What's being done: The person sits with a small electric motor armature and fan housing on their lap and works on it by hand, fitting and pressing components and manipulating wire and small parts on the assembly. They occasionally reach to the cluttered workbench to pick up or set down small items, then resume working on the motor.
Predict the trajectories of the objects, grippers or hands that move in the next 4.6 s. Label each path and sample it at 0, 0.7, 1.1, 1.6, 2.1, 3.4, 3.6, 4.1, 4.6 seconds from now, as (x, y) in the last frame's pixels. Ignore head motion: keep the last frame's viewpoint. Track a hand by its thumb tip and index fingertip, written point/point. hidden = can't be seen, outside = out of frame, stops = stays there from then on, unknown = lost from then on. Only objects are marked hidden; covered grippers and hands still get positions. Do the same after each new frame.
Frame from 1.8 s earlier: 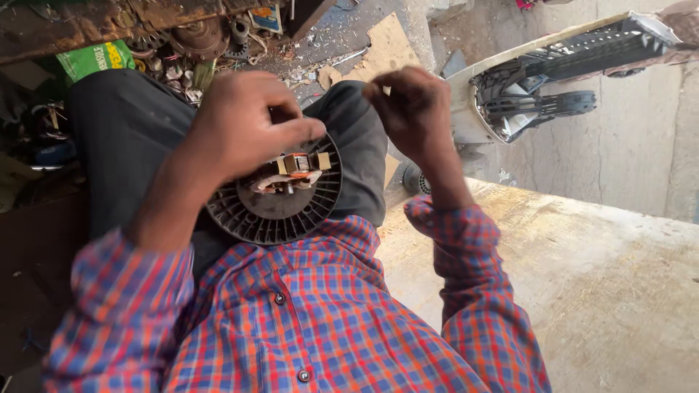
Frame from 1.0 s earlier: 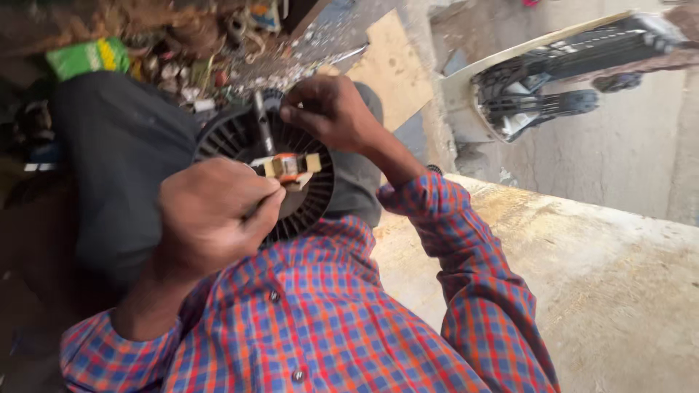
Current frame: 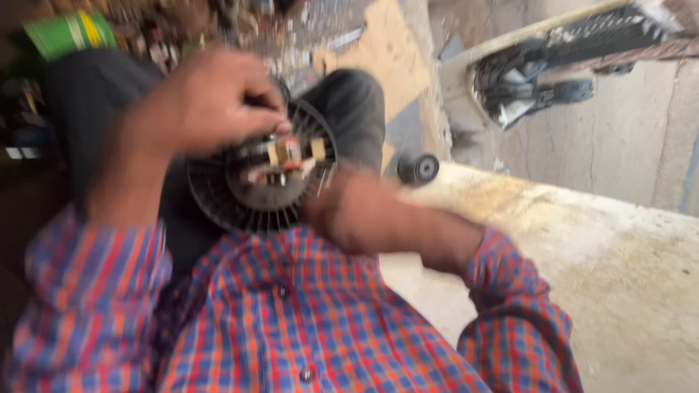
thin copper wire: (297, 175) (284, 177) (281, 157) (278, 134) (275, 202) (284, 133) (285, 124) (292, 172) (294, 153)
left hand: (301, 119)/(291, 102) (292, 130)/(283, 115) (305, 133)/(281, 122) (267, 185)/(258, 177) (293, 174)/(289, 154) (302, 159)/(291, 148) (274, 184)/(261, 178) (285, 180)/(289, 164) (301, 201)/(295, 175)
right hand: (326, 215)/(319, 207) (323, 224)/(309, 213) (324, 98)/(324, 89) (293, 116)/(292, 107) (314, 212)/(295, 198) (317, 227)/(304, 217) (302, 111)/(295, 93) (305, 193)/(298, 177) (312, 213)/(310, 193)

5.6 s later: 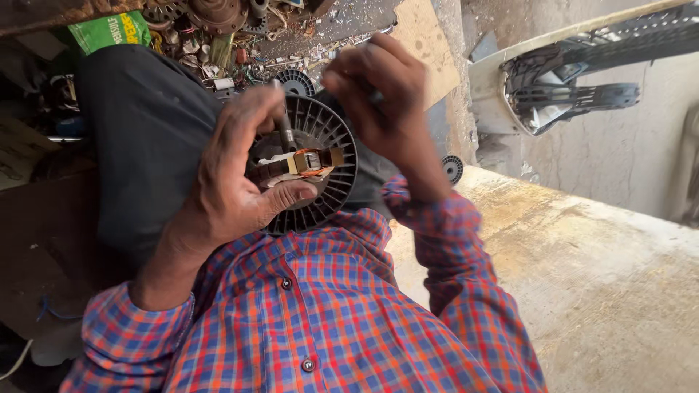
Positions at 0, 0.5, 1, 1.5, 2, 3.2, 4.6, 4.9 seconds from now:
thin copper wire: (316, 115) (317, 146) (319, 172) (305, 121) (306, 191) (307, 187) hidden (317, 182)
left hand: (314, 191)/(286, 110) (307, 192)/(300, 185) (320, 131)/(312, 118) (287, 152)/(274, 147) (287, 188)/(281, 174) (322, 118)/(309, 103) (326, 121)/(317, 106) (302, 191)/(307, 179)
right hand: (318, 76)/(330, 71) (301, 147)/(300, 138) (341, 188)/(341, 183) (327, 97)/(333, 90) (327, 204)/(317, 194) (331, 231)/(326, 219) (345, 147)/(333, 139) (331, 227)/(335, 217)

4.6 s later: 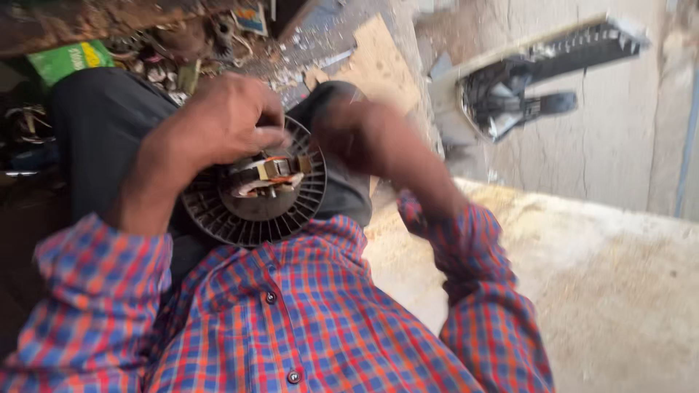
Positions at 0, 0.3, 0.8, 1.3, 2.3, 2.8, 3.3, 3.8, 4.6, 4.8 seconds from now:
thin copper wire: hidden (289, 198) (323, 115) (279, 208) (271, 200) (267, 196) (269, 163) (270, 137) (277, 136) hidden
left hand: (294, 140)/(284, 126) (275, 208)/(279, 196) (300, 87)/(292, 85) (262, 133)/(261, 117) (264, 215)/(254, 209) (268, 152)/(265, 143) (287, 141)/(271, 126) (252, 185)/(245, 178) (163, 207)/(152, 205) (104, 252)/(79, 238)
right hand: (315, 164)/(303, 156) (306, 241)/(310, 231) (338, 148)/(335, 134) (324, 265)/(310, 252) (289, 153)/(289, 146) (303, 236)/(286, 228) (322, 153)/(315, 143) (285, 115)/(284, 108) (291, 114)/(286, 106) (311, 75)/(309, 47)

